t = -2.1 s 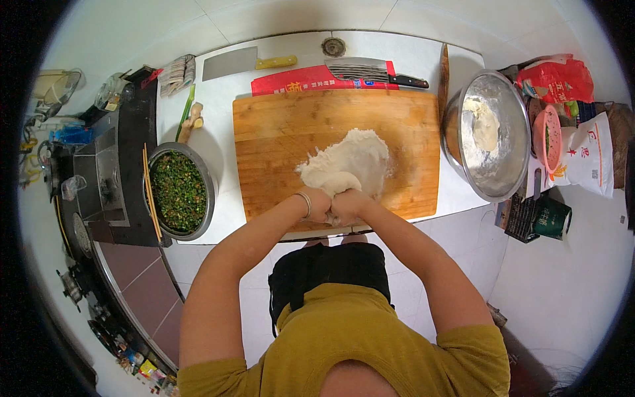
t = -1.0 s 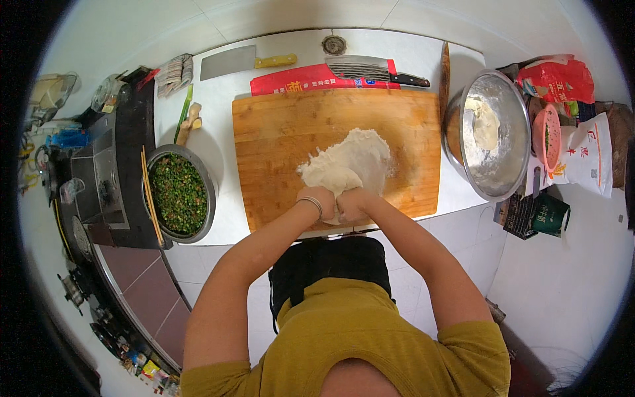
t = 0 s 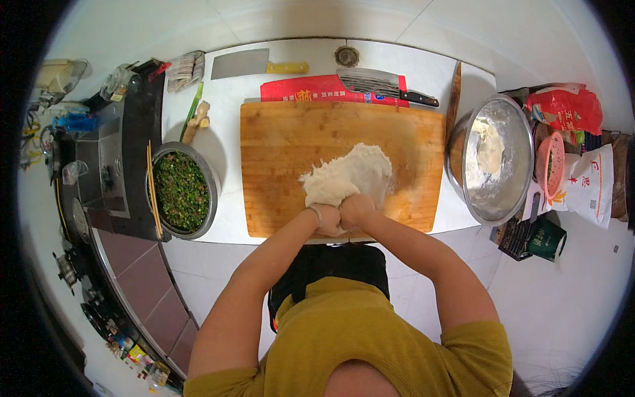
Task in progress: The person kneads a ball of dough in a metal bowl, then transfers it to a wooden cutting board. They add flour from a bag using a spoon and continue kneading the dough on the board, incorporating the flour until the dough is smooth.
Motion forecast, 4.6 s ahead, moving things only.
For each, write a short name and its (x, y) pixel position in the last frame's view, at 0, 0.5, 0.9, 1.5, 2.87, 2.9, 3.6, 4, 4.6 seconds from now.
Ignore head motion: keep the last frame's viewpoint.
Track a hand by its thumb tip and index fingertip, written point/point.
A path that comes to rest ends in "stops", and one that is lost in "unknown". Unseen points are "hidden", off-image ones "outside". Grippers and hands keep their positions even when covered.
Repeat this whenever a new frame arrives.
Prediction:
left hand: (335, 232)/(329, 228) (323, 220)/(316, 217) (327, 216)/(321, 212) (340, 218)/(334, 214) (329, 209)/(328, 203) (329, 208)/(328, 202) (346, 212)/(337, 213) (345, 210)/(337, 209) (338, 200)/(330, 198)
right hand: (347, 223)/(349, 217) (345, 218)/(344, 211) (343, 215)/(343, 209) (354, 214)/(361, 208) (345, 219)/(343, 214) (345, 219)/(343, 214) (352, 207)/(351, 198) (348, 206)/(347, 196) (346, 221)/(347, 217)

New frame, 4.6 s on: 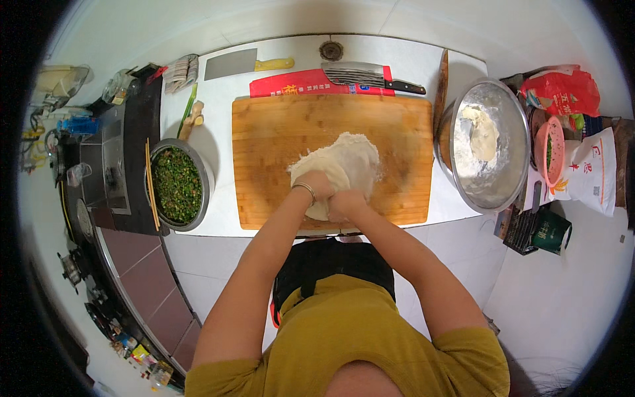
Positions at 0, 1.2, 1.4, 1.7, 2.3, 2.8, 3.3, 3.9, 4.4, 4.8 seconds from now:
large piece of white dough: (324, 190) (322, 183) (325, 183) (326, 191) (361, 187) (357, 203) (331, 203) (331, 197) (345, 188) (344, 199)
left hand: (329, 192)/(322, 191) (308, 171)/(297, 157) (317, 176)/(302, 159) (327, 186)/(312, 172) (344, 192)/(342, 165) (362, 216)/(352, 181) (326, 216)/(330, 175) (330, 211)/(329, 174) (339, 184)/(329, 155) (332, 180)/(351, 180)
right hand: (337, 212)/(339, 209) (349, 209)/(359, 209) (369, 211)/(374, 214) (353, 208)/(358, 201) (376, 198)/(370, 169) (362, 207)/(363, 181) (341, 220)/(347, 180) (334, 210)/(343, 179) (353, 213)/(346, 192) (351, 217)/(351, 199)

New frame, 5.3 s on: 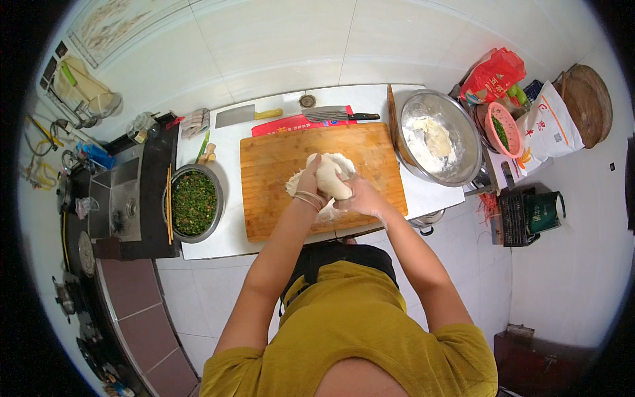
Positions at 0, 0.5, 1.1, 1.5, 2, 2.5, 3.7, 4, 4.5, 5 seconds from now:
large piece of white dough: (331, 180) (348, 180) (351, 186) (355, 180) (353, 178) (356, 185) (361, 184) (361, 175) stops
left hand: (317, 156)/(334, 159) (359, 209)/(340, 181) (353, 221)/(348, 196) (354, 214)/(352, 188) (361, 207)/(358, 185) (360, 212)/(353, 189) (357, 209)/(359, 190) (361, 196)/(355, 177) (356, 203)/(354, 183) (356, 205)/(350, 187)
right hand: (338, 206)/(336, 192) (342, 173)/(339, 171) (347, 168)/(347, 168) (353, 159)/(354, 164) (351, 165)/(344, 164) (361, 154)/(358, 159) (366, 148)/(361, 155) (363, 150)/(352, 157) (375, 138)/(364, 153) (364, 140)/(362, 151)

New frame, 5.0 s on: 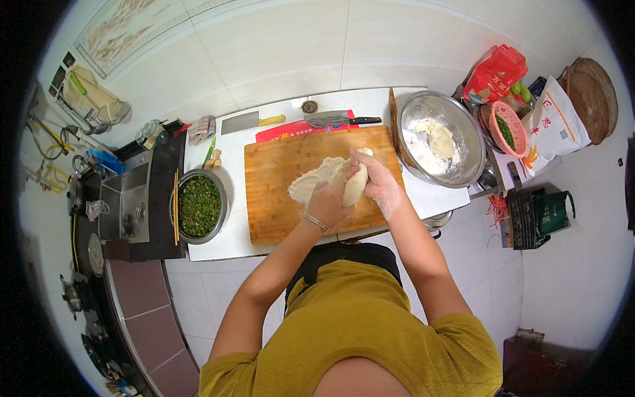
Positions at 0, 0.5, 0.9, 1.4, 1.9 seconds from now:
large piece of white dough: (356, 180) (359, 170) (365, 170) (367, 172) (359, 170)
left hand: (352, 207)/(346, 190) (363, 194)/(358, 170) (359, 193)/(354, 179) (364, 197)/(359, 177) (361, 196)/(354, 175)
right hand: (359, 143)/(357, 154) (363, 145)/(350, 150) (371, 136)/(369, 143) (374, 137)/(370, 142) (361, 142)/(361, 145)

